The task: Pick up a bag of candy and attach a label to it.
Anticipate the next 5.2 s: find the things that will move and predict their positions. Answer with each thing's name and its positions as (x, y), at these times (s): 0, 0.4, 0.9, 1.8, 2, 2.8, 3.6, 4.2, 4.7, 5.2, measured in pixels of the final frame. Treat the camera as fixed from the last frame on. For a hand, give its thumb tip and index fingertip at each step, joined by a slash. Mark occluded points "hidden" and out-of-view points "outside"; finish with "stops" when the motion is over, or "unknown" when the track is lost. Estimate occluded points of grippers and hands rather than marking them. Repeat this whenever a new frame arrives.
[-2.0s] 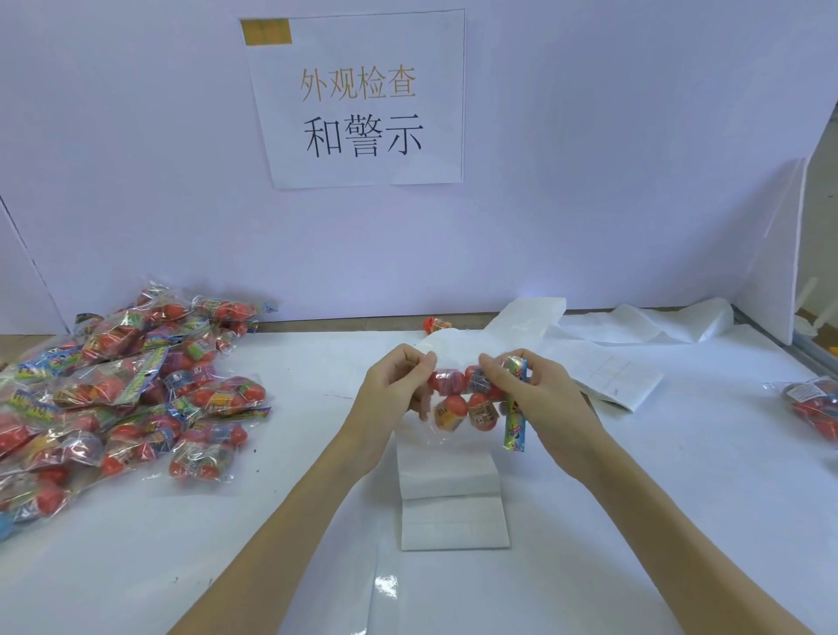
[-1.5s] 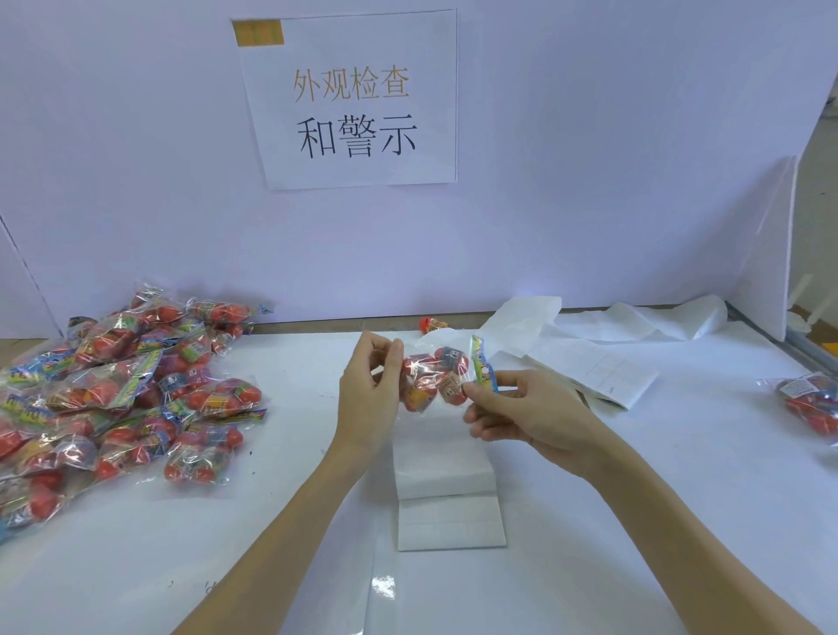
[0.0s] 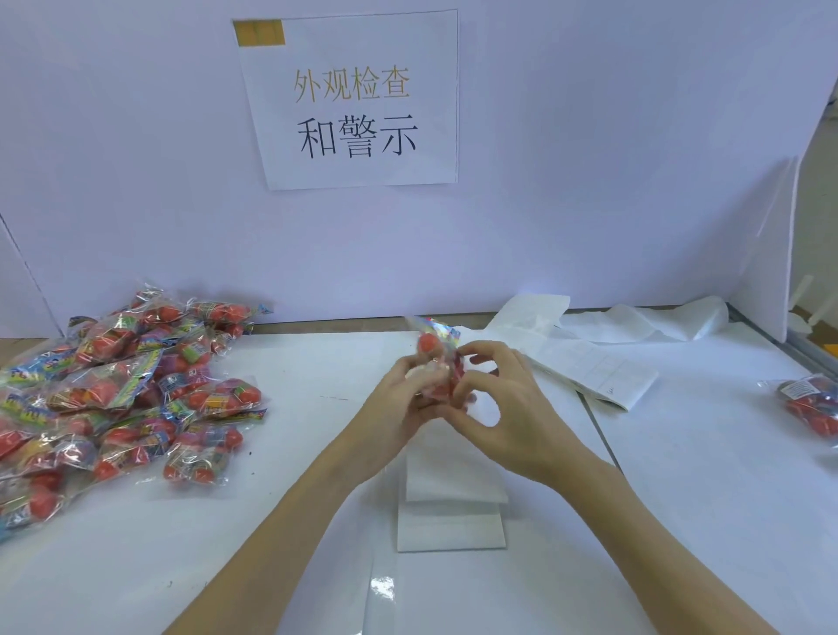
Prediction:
clear bag of red candy eggs: (437, 360) (436, 349) (412, 355) (420, 352) (424, 356) (399, 350) (435, 353) (438, 353) (446, 367) (444, 378)
long white strip of label paper: (452, 461) (452, 461) (452, 461) (450, 390) (450, 394) (443, 460) stops
small white warning label: hidden hidden hidden hidden hidden (491, 337) (453, 375) (459, 375) (465, 373) (471, 372)
left hand: (447, 372)/(449, 369) (423, 360)/(446, 331) (424, 350)/(414, 345) (429, 359)/(427, 374) (431, 353)/(429, 377) (389, 325)/(417, 353) (432, 364)/(441, 355) (458, 374)/(429, 312) (450, 364)/(410, 310) (408, 348)/(417, 360)
right hand: (442, 410)/(456, 410) (457, 380)/(461, 373) (447, 400)/(461, 386) (470, 377)/(473, 366) (471, 377)/(466, 375) (503, 342)/(497, 335) (467, 375)/(465, 347) (453, 371)/(458, 363) (458, 375)/(458, 387) (485, 357)/(460, 385)

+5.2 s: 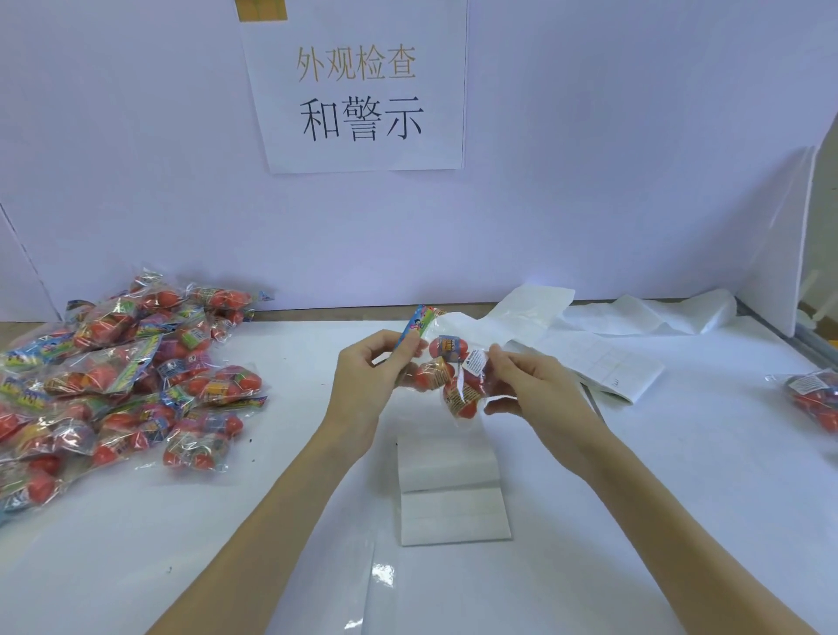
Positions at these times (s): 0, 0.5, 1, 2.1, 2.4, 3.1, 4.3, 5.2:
clear bag of red candy eggs: (223, 386) (223, 386) (203, 387) (449, 385) (447, 389) (455, 375) (468, 377) (461, 367)
small white warning label: (475, 361) (466, 347) hidden hidden hidden hidden hidden hidden
left hand: (412, 337)/(421, 349) (400, 332)/(407, 342) (293, 380)/(257, 358) (428, 338)/(436, 347) (437, 350)/(447, 353) (448, 354)/(449, 345) (416, 349)/(446, 352) (414, 344)/(426, 351)
right hand: (490, 347)/(465, 375) (462, 378)/(450, 381) (710, 252)/(611, 222) (476, 351)/(470, 355) (470, 361)/(470, 366) (490, 346)/(484, 354) (509, 325)/(484, 339) (480, 349)/(470, 353)

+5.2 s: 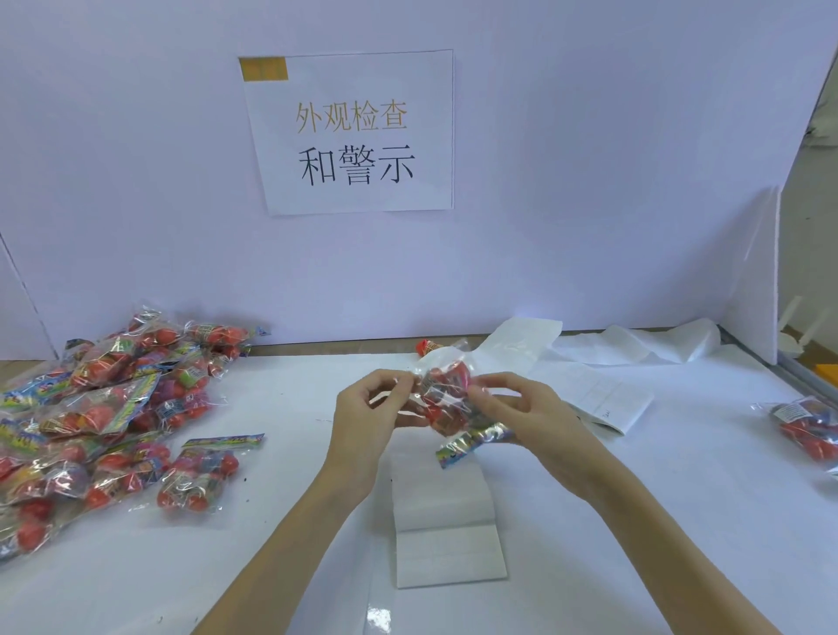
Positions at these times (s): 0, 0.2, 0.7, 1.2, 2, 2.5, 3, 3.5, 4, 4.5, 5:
clear bag of red candy eggs: (452, 406) (459, 417) (447, 421) (458, 383) (458, 406) (463, 372) (405, 382) (413, 375) (423, 383) (425, 382) (405, 373)
long white strip of label paper: (441, 487) (441, 487) (441, 487) (441, 487) (441, 487) (441, 487) (441, 487) (454, 422) (454, 430) (442, 430) (453, 483)
left hand: (408, 380)/(420, 386) (411, 378)/(425, 380) (408, 373)/(415, 382) (423, 365)/(418, 346) (414, 376)/(418, 391) (430, 389)/(415, 372) (406, 386)/(426, 379) (453, 402)/(448, 391) (454, 398)/(462, 400) (423, 381)/(453, 403) (418, 387)/(426, 362)
right hand: (471, 384)/(462, 388) (467, 388)/(463, 391) (478, 377)/(472, 425) (484, 378)/(469, 365) (488, 371)/(467, 380) (472, 383)/(471, 379) (455, 517)/(434, 444) (473, 401)/(472, 411) (462, 406)/(453, 394) (454, 410)/(451, 403) (489, 378)/(486, 366)

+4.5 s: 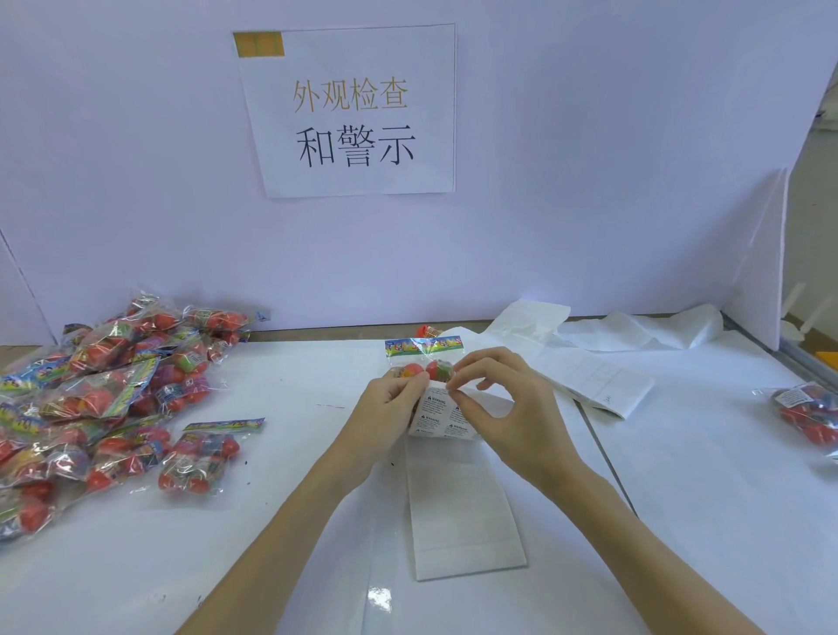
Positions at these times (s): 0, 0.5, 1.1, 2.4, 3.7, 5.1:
clear bag of red candy eggs: (426, 367) (406, 358) (423, 368) (427, 378) hidden hidden
clear bag of red candy eggs: (199, 460) (199, 460) (199, 460) (199, 460) (379, 358) (446, 394)
long white strip of label paper: (443, 414) (450, 474) stops
small white warning label: hidden (482, 357) (453, 388) (450, 396) hidden hidden
left hand: (423, 366)/(454, 387) (418, 372)/(427, 346) (449, 382)/(440, 339) (425, 359)/(410, 326) (352, 347)/(362, 315) (410, 358)/(420, 373)
right hand: (455, 395)/(452, 387) (490, 362)/(487, 350) (458, 391)/(476, 339) (454, 385)/(451, 380) (489, 349)/(470, 336) (476, 355)/(450, 377)

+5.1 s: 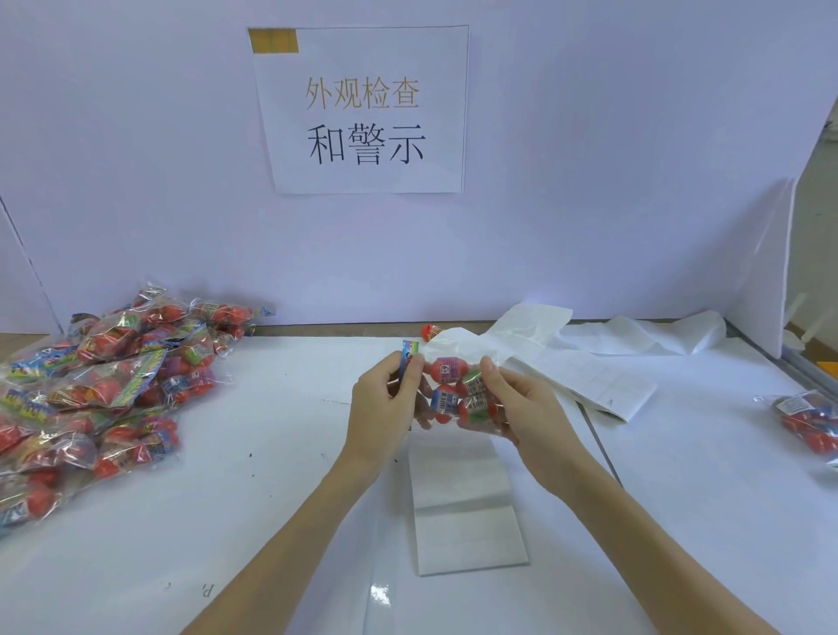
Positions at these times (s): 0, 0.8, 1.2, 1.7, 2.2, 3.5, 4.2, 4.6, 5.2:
clear bag of red candy eggs: (454, 391) (451, 423) (451, 379) (448, 355) (447, 405) (432, 383) (433, 367) (426, 377) (396, 364)
long white strip of label paper: (458, 471) (458, 471) (458, 471) (458, 471) (458, 471) (458, 471) (458, 471) (458, 471) (455, 452)
left hand: (416, 356)/(426, 371) (443, 364)/(441, 384) (403, 369)/(409, 368) (413, 357)/(420, 374) (423, 361)/(434, 372) (397, 340)/(393, 348) (437, 369)/(428, 345) (452, 360)/(444, 361) (417, 356)/(374, 312)
right hand: (483, 354)/(455, 376) (480, 364)/(456, 394) (460, 385)/(457, 378) (488, 355)/(476, 362) (467, 368)/(455, 379) (449, 412)/(445, 386) (471, 381)/(468, 360) (466, 389)/(441, 377) (457, 444)/(457, 445)

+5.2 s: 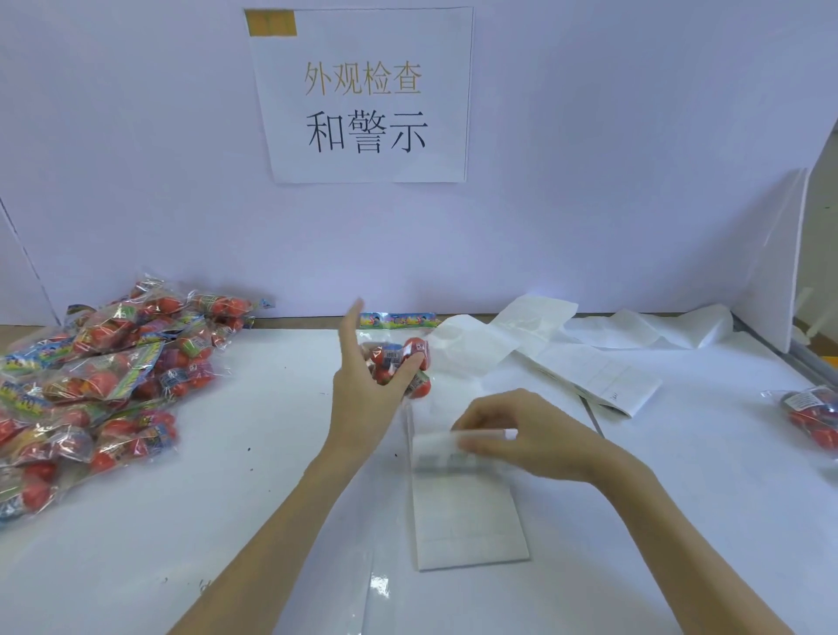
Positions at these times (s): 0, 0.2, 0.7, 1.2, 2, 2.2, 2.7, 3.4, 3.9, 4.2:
clear bag of red candy eggs: (397, 357) (407, 355) (405, 356) (420, 357) (419, 363) (420, 362) (419, 363) (402, 354) (434, 367) (435, 368)
long white strip of label paper: (457, 448) (459, 404) (450, 385) (454, 396) (451, 406) (451, 405) (450, 407) (450, 451) stops
small white warning label: hidden hidden hidden hidden (478, 385) (476, 385) (473, 386) (483, 356) (450, 389) (453, 394)
left hand: (419, 349)/(374, 304) (424, 356)/(432, 338) (427, 357)/(425, 375) (456, 380)/(445, 384) (445, 369)/(449, 385) (444, 369)/(447, 385) (443, 371)/(448, 385) (417, 356)/(423, 325) (436, 360)/(447, 350) (450, 378)/(451, 348)
right hand: (459, 439)/(459, 440) (476, 389)/(469, 399) (479, 378)/(480, 356) (479, 378)/(476, 370) (476, 388)/(471, 384) (478, 386)/(473, 385) (478, 388)/(468, 389) (498, 364)/(480, 341) (465, 390)/(468, 328) (464, 395)/(466, 332)

